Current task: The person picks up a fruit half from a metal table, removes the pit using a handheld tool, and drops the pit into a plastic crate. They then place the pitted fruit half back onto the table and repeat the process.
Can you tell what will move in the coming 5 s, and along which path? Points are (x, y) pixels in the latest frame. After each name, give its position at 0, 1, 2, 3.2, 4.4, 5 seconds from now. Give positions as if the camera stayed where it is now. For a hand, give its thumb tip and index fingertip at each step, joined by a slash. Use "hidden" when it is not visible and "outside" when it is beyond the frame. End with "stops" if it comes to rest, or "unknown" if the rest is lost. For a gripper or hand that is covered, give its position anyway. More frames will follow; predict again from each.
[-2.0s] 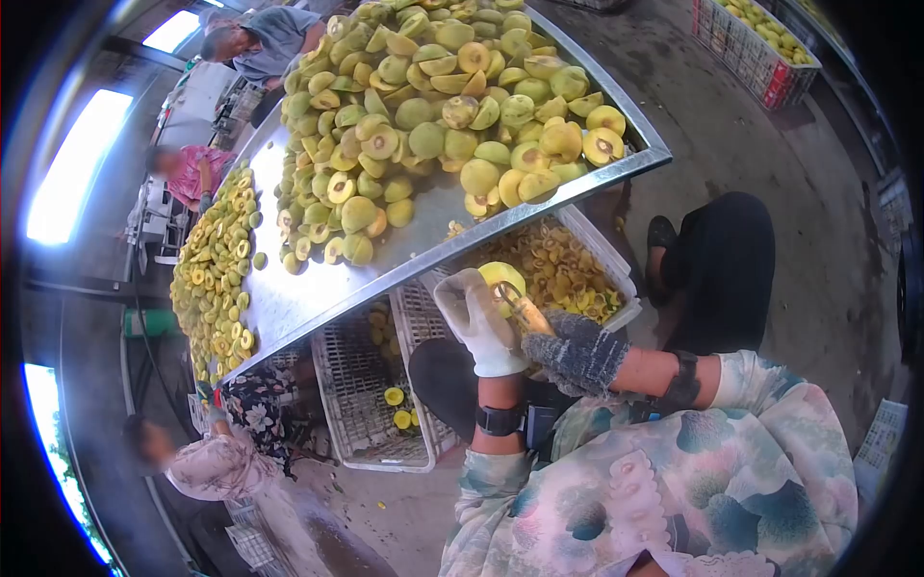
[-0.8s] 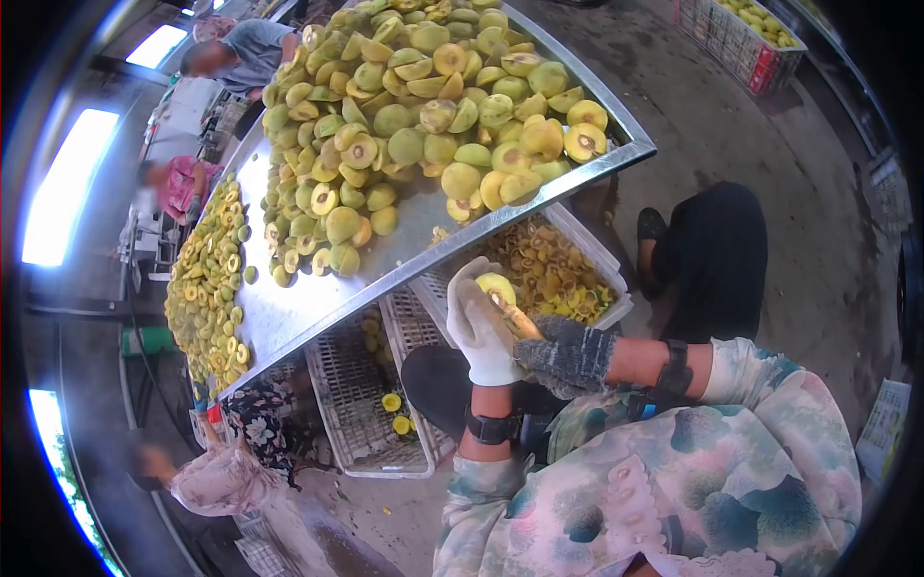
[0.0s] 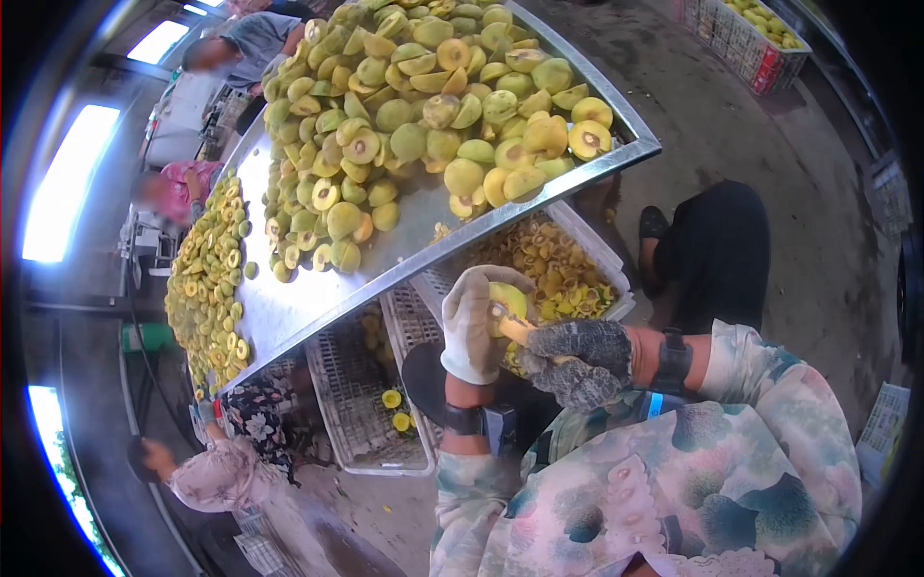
wooden-handled pitting tool: (517, 330) (560, 304) (519, 267) (523, 300) (543, 318) (566, 238)
yellow-green fruit half: (463, 176) (463, 176) (472, 275) (493, 283) hidden hidden
left hand: (473, 277)/(511, 279) (463, 189)/(427, 158) (430, 267)/(455, 254) (460, 282)/(472, 262) (362, 292)/(315, 284) (449, 195)/(438, 189)
right hand: (536, 339)/(542, 357) (560, 325)/(569, 320) (507, 307)/(506, 295) (518, 342)/(518, 324) (543, 345)/(547, 343) (553, 273)/(553, 275)

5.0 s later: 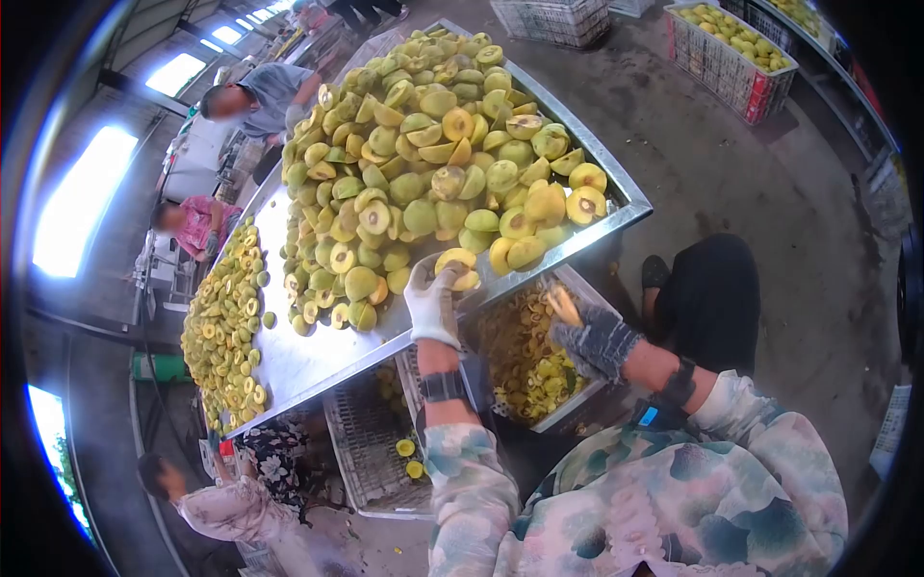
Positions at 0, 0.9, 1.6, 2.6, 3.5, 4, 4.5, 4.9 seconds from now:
wooden-handled pitting tool: (563, 304) (535, 347) (529, 366) (525, 379) (578, 380) (590, 380) (524, 364) (523, 369)
yellow-green fruit half: (456, 267) (479, 340) (496, 356) (502, 357) hidden hidden hidden hidden
yellow-green fruit half: hidden hidden hidden hidden hidden (460, 257) (465, 338) (488, 347)
left hand: (457, 267)/(447, 260) (452, 332)/(459, 321) (467, 351)/(486, 326) (479, 338)/(499, 325) (453, 297)/(414, 262) (456, 262)/(449, 239) (449, 329)/(444, 330) (471, 342)/(464, 343)
right hand: (551, 337)/(552, 337) (531, 385)/(532, 372) (524, 404)/(516, 393) (539, 398)/(528, 411) (577, 393)/(573, 379) (586, 399)/(590, 385) (525, 398)/(530, 394) (520, 402)/(529, 397)

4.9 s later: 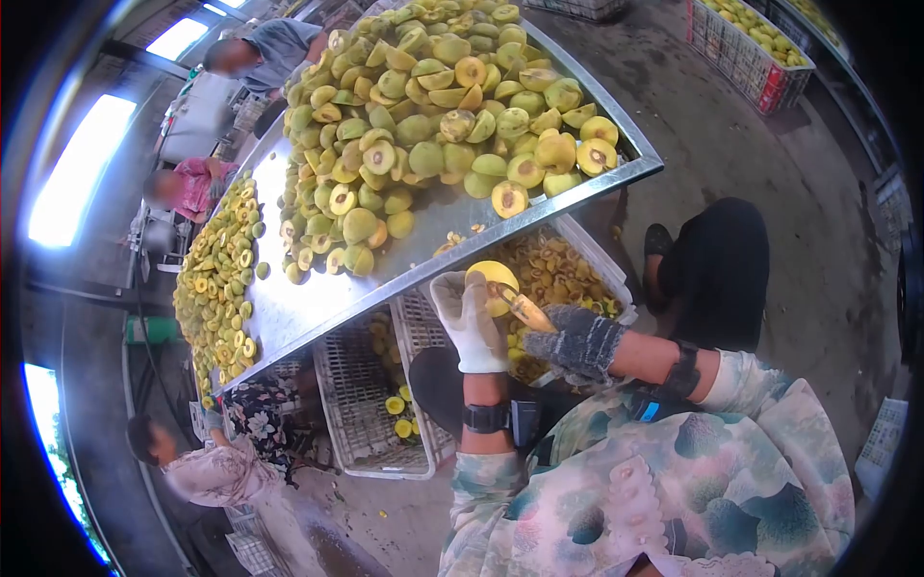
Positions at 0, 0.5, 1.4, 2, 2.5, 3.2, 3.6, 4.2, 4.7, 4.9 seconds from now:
wooden-handled pitting tool: (528, 312) (534, 323) (534, 319) (529, 331) (511, 325) (555, 330) (561, 307) (533, 273) (527, 286) (526, 294)
yellow-green fruit half: (492, 286) (502, 296) (505, 296) (511, 305) (483, 296) hidden hidden hidden hidden hidden
yellow-green fruit half: hidden hidden hidden hidden hidden (454, 230) (457, 219) (457, 244) (489, 270) (492, 275)
left hand: (475, 278)/(468, 280) (478, 284)/(476, 283) (481, 300)/(485, 271) (482, 284)/(510, 277) (439, 291)/(473, 275) (334, 330)/(301, 336) (463, 228)/(437, 206) (428, 223)/(441, 217) (455, 260)/(469, 242) (461, 271)/(472, 252)
right hand: (524, 346)/(533, 343) (523, 351)/(525, 354) (525, 354)/(523, 355) (539, 352)/(537, 367) (508, 354)/(501, 337) (563, 349)/(551, 328) (560, 334)/(570, 318) (533, 300)/(528, 297) (525, 313)/(523, 309) (523, 319)/(516, 316)

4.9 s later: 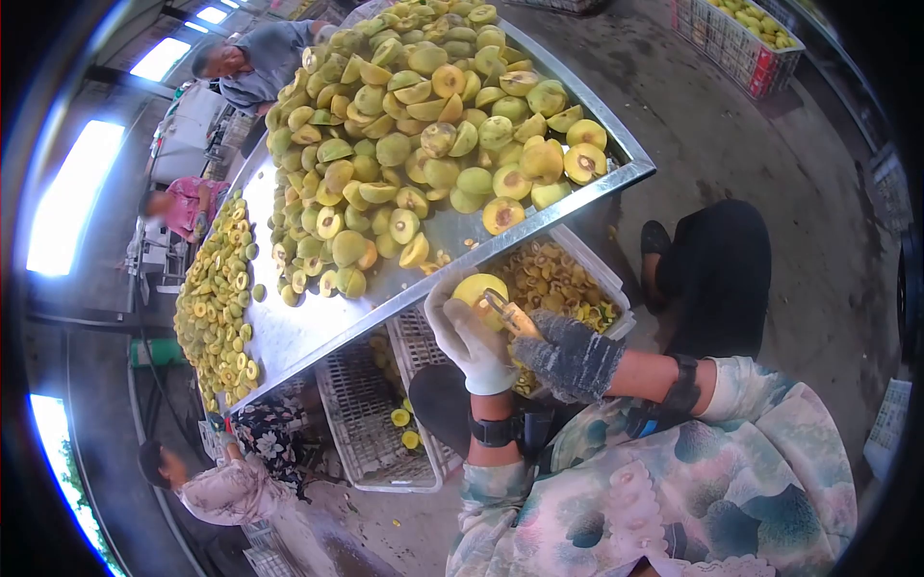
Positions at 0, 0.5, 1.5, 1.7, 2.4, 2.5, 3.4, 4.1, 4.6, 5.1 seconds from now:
wooden-handled pitting tool: (515, 319) (519, 329) (514, 334) (509, 345) (484, 354) (518, 339) (533, 301) (514, 327) (514, 343) (513, 344)
yellow-green fruit half: (481, 299) (491, 312) (497, 307) (496, 321) (430, 322) (377, 353) hidden hidden hidden hidden
yellow-green fruit half: (414, 251) (414, 251) (414, 251) (414, 251) (414, 251) (414, 251) (422, 258) (470, 312) (492, 321) (492, 320)
left hand: (445, 304)/(458, 280) (461, 309)/(482, 285) (465, 289)/(481, 281) (460, 298)/(491, 288) (394, 327)/(406, 314) (345, 356)/(365, 342) (423, 256)/(409, 245) (446, 303)/(449, 290) (458, 322)/(464, 312) (456, 321)/(475, 293)
right hand: (513, 346)/(507, 341) (522, 366)/(516, 349) (513, 350)/(513, 366) (532, 351)/(524, 372) (495, 382)/(496, 394) (523, 370)/(531, 365) (532, 330)/(537, 332) (513, 359)/(517, 358) (509, 372)/(507, 375) (506, 374)/(507, 377)

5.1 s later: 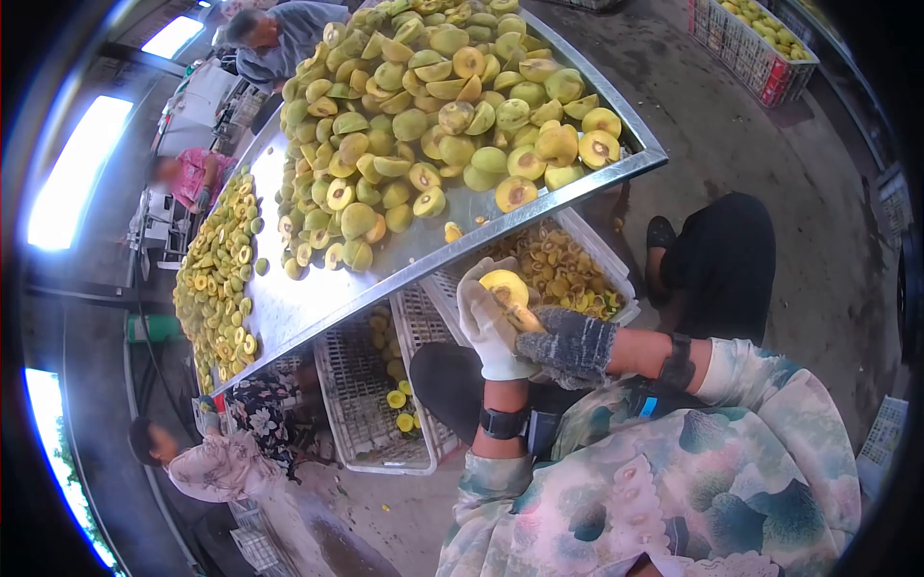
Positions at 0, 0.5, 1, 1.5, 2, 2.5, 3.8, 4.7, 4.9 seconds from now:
wooden-handled pitting tool: (523, 316) (513, 315) (556, 312) (570, 282) (567, 290) (561, 270) (524, 316) (532, 311) (533, 314)
yellow-green fruit half: (502, 291) (507, 295) (341, 356) (433, 312) hidden hidden hidden hidden hidden
yellow-green fruit half: (429, 202) (429, 202) (429, 202) (429, 202) (429, 202) (416, 198) (503, 290) (517, 288) (520, 290)
left hand: (468, 287)/(487, 264) (464, 275)/(502, 266) (344, 345)/(333, 339) (434, 299)/(435, 284) (374, 237)/(354, 235) (412, 189)/(413, 187) (480, 273)/(506, 274) (496, 260)/(513, 264) (502, 260)/(515, 265)
right hand: (515, 346)/(515, 351) (532, 322)/(529, 339) (564, 334)/(567, 331) (567, 304)/(573, 301) (565, 315)/(573, 302) (561, 299)/(567, 289) (516, 349)/(518, 356) (526, 333)/(528, 347) (527, 333)/(533, 346)

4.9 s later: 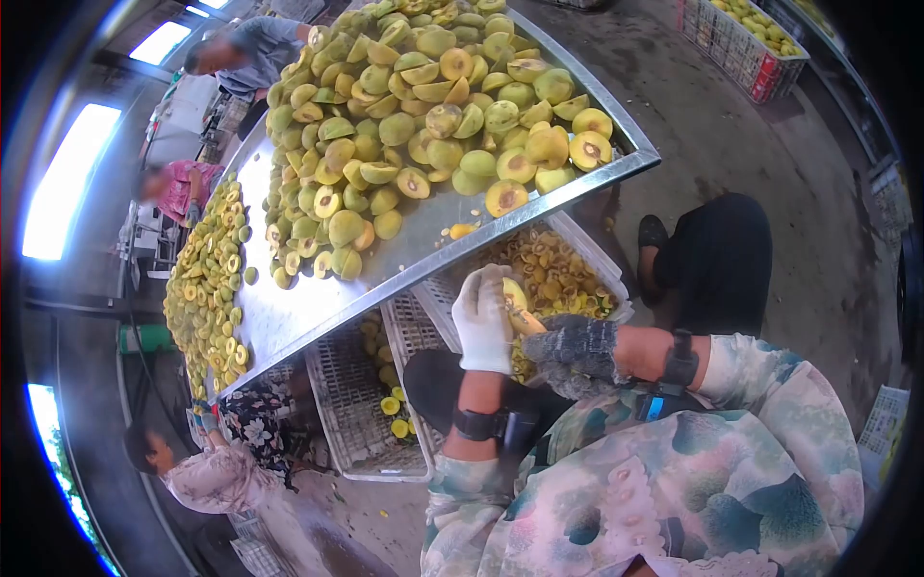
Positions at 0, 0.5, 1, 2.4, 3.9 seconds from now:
wooden-handled pitting tool: (527, 323) (528, 325) (529, 333) (522, 356) (549, 281)
yellow-green fruit half: (513, 297) (514, 299) (519, 308) (516, 332) hidden
yellow fruit half with reddish pit: (505, 198) (505, 198) (505, 198) (505, 198) (465, 241)
left hand: (494, 268)/(507, 272) (488, 276)/(502, 280) (496, 280)/(517, 285) (487, 301)/(521, 308) (428, 229)/(454, 220)
right hand: (522, 343)/(528, 356) (529, 343)/(534, 358) (551, 344)/(540, 362) (540, 372)/(540, 385) (548, 316)/(547, 311)

